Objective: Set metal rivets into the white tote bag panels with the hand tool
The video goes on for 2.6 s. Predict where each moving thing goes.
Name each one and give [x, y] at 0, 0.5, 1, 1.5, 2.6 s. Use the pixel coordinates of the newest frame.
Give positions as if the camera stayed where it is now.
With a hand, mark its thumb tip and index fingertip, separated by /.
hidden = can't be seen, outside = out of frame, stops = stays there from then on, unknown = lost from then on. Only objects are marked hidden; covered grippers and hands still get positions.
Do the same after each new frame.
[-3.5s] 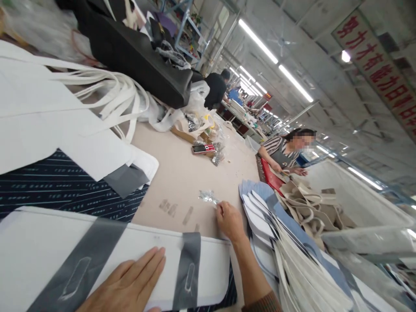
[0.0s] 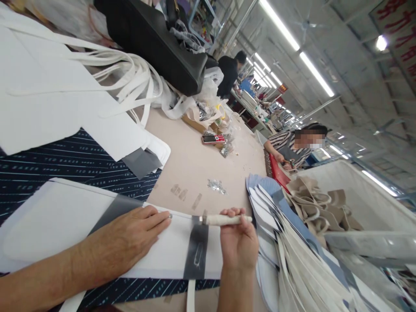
white tote panel with navy lining: [130, 243] [118, 239] [119, 237] [118, 235] [126, 237]
white-handled hand tool: [225, 220] [194, 218] [189, 213] [185, 212] [166, 199]
right hand: [244, 214]/[243, 213] [220, 198]/[215, 204] [213, 194]/[203, 199] [200, 199]/[187, 205] [154, 177]/[149, 189]

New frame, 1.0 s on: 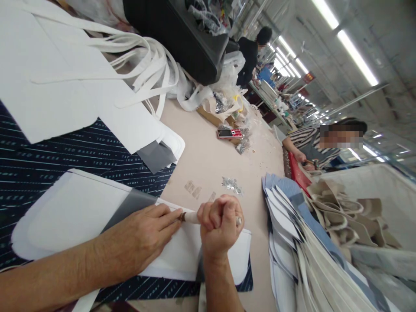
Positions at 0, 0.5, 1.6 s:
white-handled hand tool: [207, 218] [202, 217] [181, 200]
left hand: [171, 234]/[184, 226] [172, 236]/[184, 225] [171, 233]/[177, 232]
right hand: [235, 198]/[222, 204] [220, 203]/[205, 209] [170, 174]/[164, 187]

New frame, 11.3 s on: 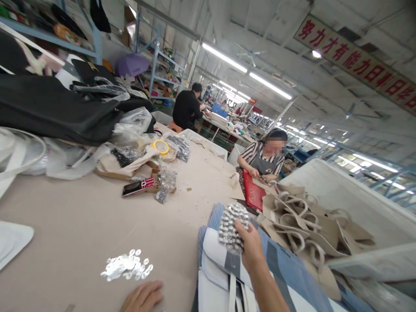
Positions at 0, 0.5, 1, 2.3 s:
clear bag of metal rivets: [233, 227] [114, 262] [46, 298] outside
right hand: [235, 220]/[235, 221] [98, 263]/[114, 252] outside/[24, 306] outside

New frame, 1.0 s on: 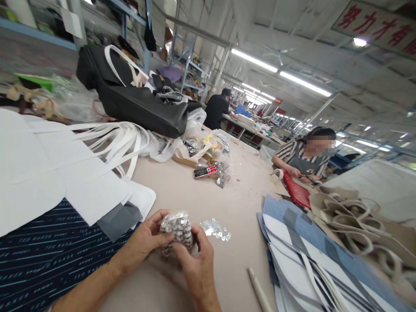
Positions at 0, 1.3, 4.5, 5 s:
clear bag of metal rivets: [176, 232] [165, 264] hidden hidden
bunch of white panels with straps: [98, 165] [98, 165] [105, 167] [84, 152]
left hand: [175, 235]/[175, 217] [181, 231]/[189, 231] [127, 170]/[113, 151] [108, 129]/[103, 131]
right hand: [176, 245]/[181, 228] [186, 250]/[183, 262] unknown

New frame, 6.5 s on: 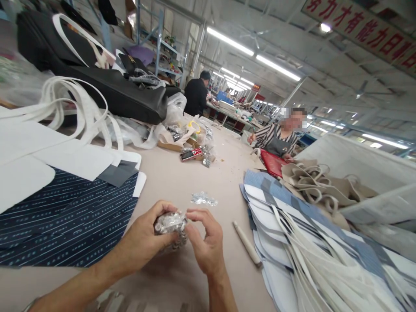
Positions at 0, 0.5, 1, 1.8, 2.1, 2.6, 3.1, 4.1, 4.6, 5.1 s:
clear bag of metal rivets: [171, 230] [187, 246] [192, 262] [194, 272] [200, 286] [198, 285] [201, 283] [208, 270] stops
left hand: [178, 229]/[176, 215] [191, 248]/[200, 238] [193, 257]/[207, 252] [199, 263]/[202, 257] [201, 277]/[209, 265] [205, 263]/[206, 270] [214, 266]/[208, 272] [213, 244]/[212, 252] [210, 241]/[216, 247] [213, 243]/[214, 252]
right hand: [189, 226]/[185, 218] [201, 252]/[193, 252] [204, 266]/[196, 275] [210, 262]/[212, 262] [213, 269]/[205, 278] [214, 262]/[210, 272] [220, 267]/[214, 272] [228, 243]/[218, 240] [228, 250]/[219, 256] [229, 248]/[219, 252]

